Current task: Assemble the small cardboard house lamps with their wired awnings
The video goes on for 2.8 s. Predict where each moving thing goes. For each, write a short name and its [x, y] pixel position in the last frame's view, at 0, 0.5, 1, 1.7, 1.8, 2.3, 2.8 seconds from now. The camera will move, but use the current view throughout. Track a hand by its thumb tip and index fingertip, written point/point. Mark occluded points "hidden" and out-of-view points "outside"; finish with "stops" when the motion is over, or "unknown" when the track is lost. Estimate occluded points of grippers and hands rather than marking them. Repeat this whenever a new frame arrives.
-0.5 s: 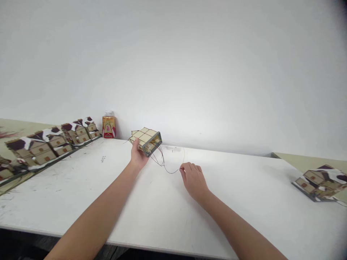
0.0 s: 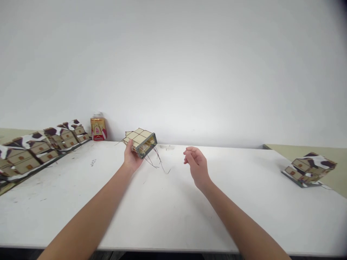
small cardboard house lamp with wires: [141, 142] [148, 142] [156, 146] [165, 153] [167, 154] [169, 156] [148, 144]
left hand: [132, 139]/[139, 137] [139, 138]/[145, 136] [149, 141]/[155, 141] [160, 148]/[165, 147] [162, 149]/[167, 149] [164, 152]/[169, 150] [142, 141]/[147, 138]
right hand: [187, 152]/[186, 151] [191, 150]/[190, 149] [184, 156]/[184, 155] [177, 162]/[173, 158] [174, 164]/[173, 159] [176, 166]/[176, 164] [180, 165]/[179, 168]

